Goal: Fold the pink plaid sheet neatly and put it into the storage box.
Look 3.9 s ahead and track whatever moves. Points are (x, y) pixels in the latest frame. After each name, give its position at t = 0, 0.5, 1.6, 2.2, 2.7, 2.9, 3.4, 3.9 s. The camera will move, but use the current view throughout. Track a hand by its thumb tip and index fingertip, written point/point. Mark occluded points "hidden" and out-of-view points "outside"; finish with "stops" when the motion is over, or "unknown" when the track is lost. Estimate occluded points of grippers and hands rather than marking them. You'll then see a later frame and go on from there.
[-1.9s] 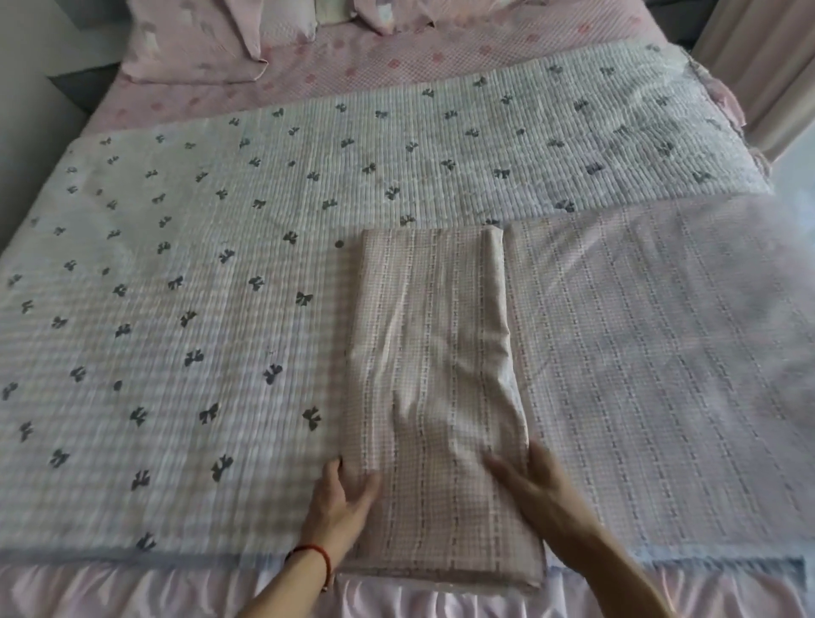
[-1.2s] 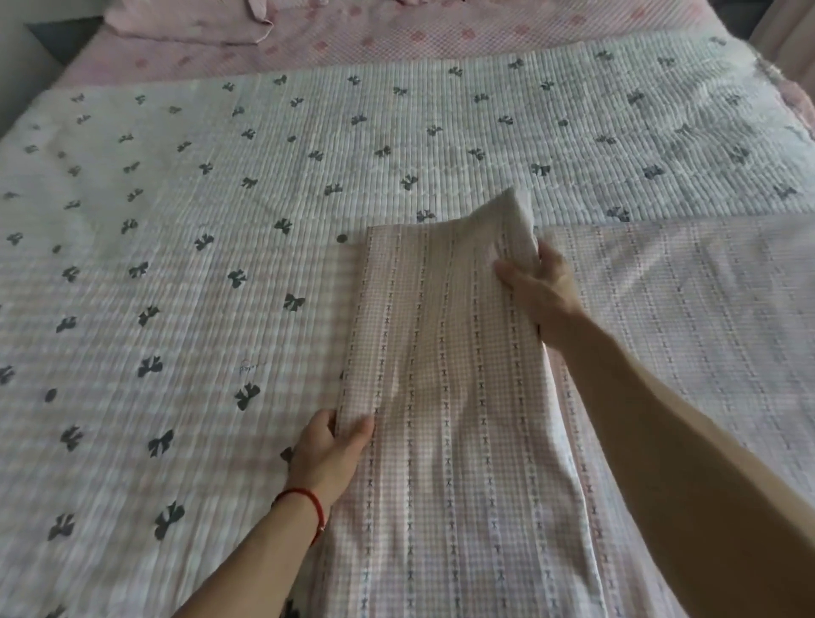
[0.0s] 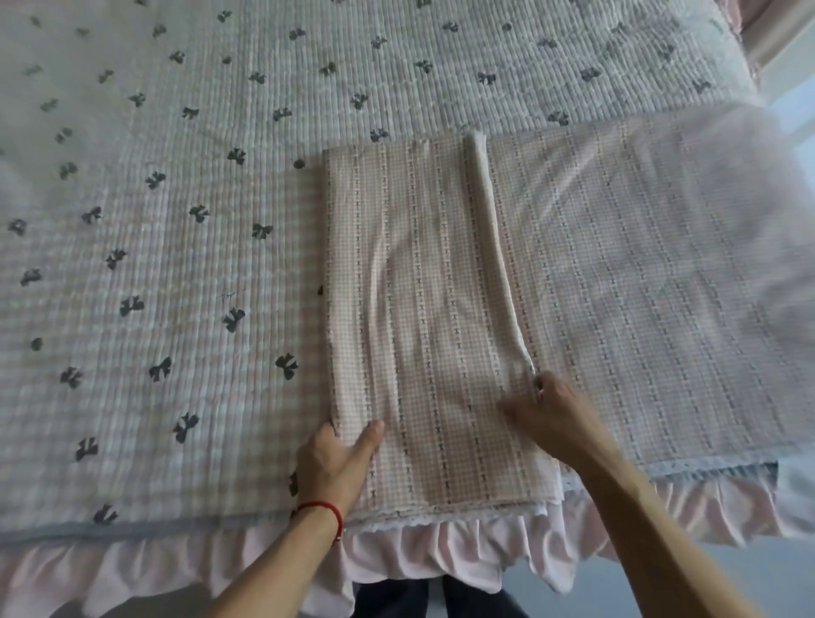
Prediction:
pink plaid sheet: (509, 312) (499, 313) (517, 295) (794, 270) (722, 301) (725, 299) (689, 269) (667, 247)
left hand: (380, 419)/(364, 432) (369, 291)/(349, 311) (359, 263)/(346, 268) (690, 150)/(659, 142) (578, 303)/(551, 267) (575, 303)/(514, 285) (533, 174)/(499, 195) (515, 165)/(491, 189)
right hand: (502, 397)/(524, 403) (484, 255)/(509, 219) (440, 255)/(452, 212) (796, 218)/(740, 213) (756, 353)/(754, 369) (756, 358)/(771, 375) (629, 220)/(639, 183) (609, 180)/(631, 141)

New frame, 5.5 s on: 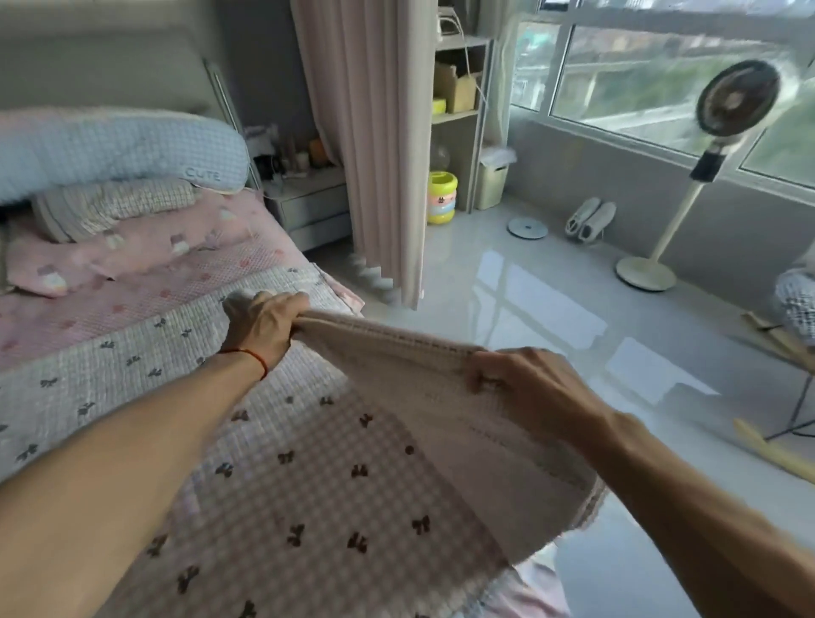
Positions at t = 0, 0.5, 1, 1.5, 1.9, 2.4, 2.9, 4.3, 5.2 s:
pink plaid sheet: (465, 420) (444, 179) outside (20, 408) outside (29, 354) (228, 587) (238, 590) (256, 606)
left hand: (281, 326)/(296, 324) outside unknown
right hand: (497, 391)/(477, 380) outside unknown

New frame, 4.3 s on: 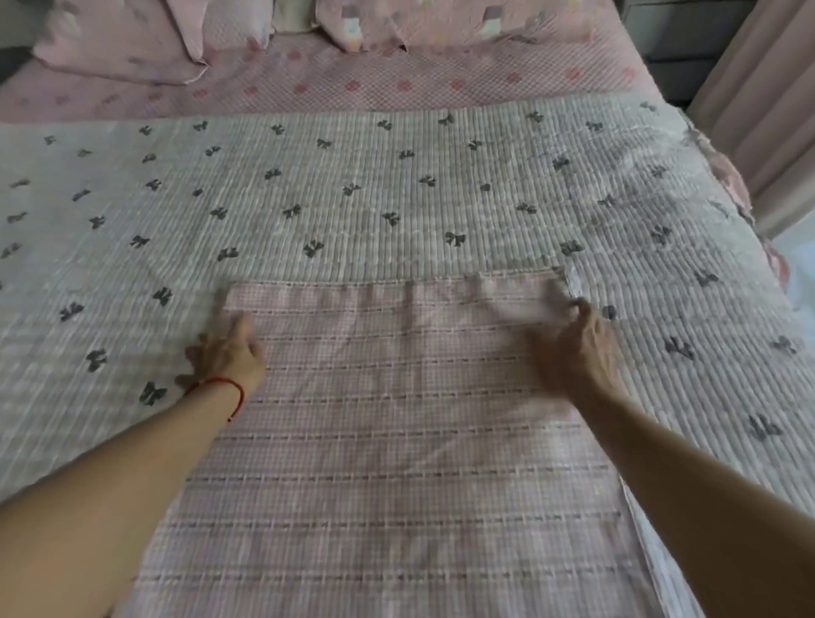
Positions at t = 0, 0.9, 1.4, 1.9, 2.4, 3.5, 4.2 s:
pink plaid sheet: (401, 459) (412, 486) (412, 486) (415, 464) (409, 490) (421, 433) (412, 446)
left hand: (252, 342)/(244, 316) (302, 358)/(282, 324) outside outside outside (207, 457)/(188, 466) (130, 577)/(126, 603)
right hand: (531, 330)/(576, 305) (505, 358)/(514, 311) outside outside outside (586, 429)/(615, 447) (644, 609)/outside

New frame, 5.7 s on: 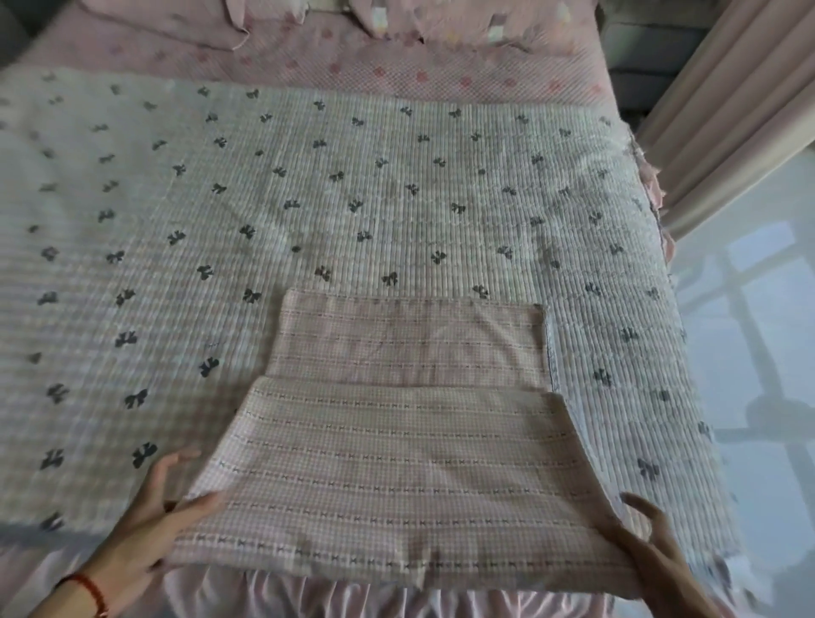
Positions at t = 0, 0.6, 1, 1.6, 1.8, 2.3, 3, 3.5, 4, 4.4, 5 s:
pink plaid sheet: (407, 440) (418, 295) (417, 274) (429, 288) (434, 295) (351, 249) (300, 266) (299, 257) (144, 373) hidden hidden
left hand: (231, 503)/(211, 458) (266, 253)/(274, 273) (361, 300)/(359, 274) (444, 307)/(446, 279) (444, 307)/(445, 280) (313, 248)/(340, 274) (297, 314)/(278, 308) (325, 303)/(309, 310) (213, 372)/(187, 365) unknown
right hand: (581, 521)/(609, 496) (564, 284)/(554, 290) (470, 317)/(487, 286) (531, 330)/(556, 347) (542, 329)/(532, 347) (317, 291)/(339, 275) (358, 293)/(377, 261) (363, 293)/(381, 263) (338, 366)/(330, 396) unknown

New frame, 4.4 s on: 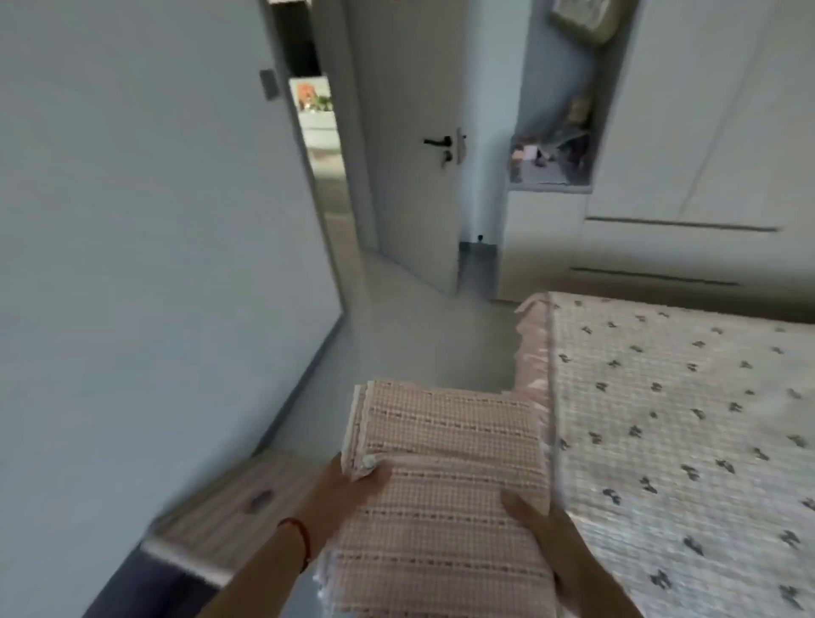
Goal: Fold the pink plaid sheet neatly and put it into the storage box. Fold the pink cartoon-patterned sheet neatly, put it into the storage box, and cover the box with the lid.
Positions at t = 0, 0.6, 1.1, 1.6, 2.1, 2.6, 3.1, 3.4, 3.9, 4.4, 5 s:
pink plaid sheet: (443, 497) outside outside outside outside outside stops
left hand: (394, 467)/(386, 459) outside outside outside outside outside outside (78, 478)/(128, 440) (393, 354)/(421, 339) (465, 239)/(476, 234) (548, 178)/(560, 172)
right hand: (493, 494)/(496, 489) outside outside outside outside outside (42, 552)/(33, 538) (181, 486)/(146, 470) (460, 414)/(457, 397) (509, 273)/(511, 258) (572, 212)/(575, 207)

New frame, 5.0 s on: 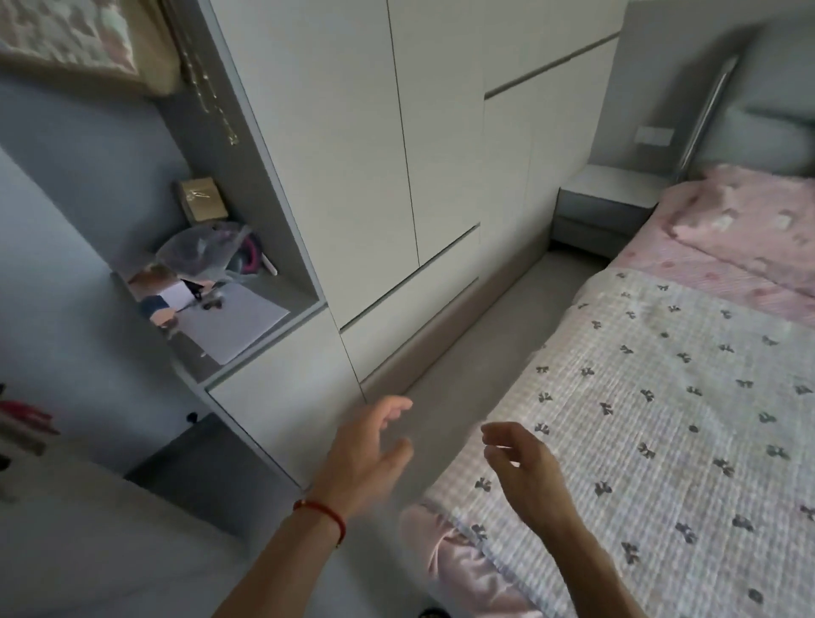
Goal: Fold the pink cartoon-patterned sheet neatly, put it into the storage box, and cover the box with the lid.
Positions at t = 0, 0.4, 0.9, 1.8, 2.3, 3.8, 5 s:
white quilted sheet with bow pattern: (688, 446) (688, 446) (688, 446) (732, 469) (692, 490) outside outside
left hand: (408, 444)/(416, 408) (420, 294)/(434, 278) (484, 248)/(499, 242) (625, 292)/(638, 274) (605, 285)/(612, 290) (601, 491)/(623, 508) unknown
right hand: (488, 451)/(482, 435) (480, 316)/(477, 303) (525, 301)/(534, 295) (591, 338)/(625, 340) (598, 325)/(621, 330) (542, 520)/(552, 514) unknown

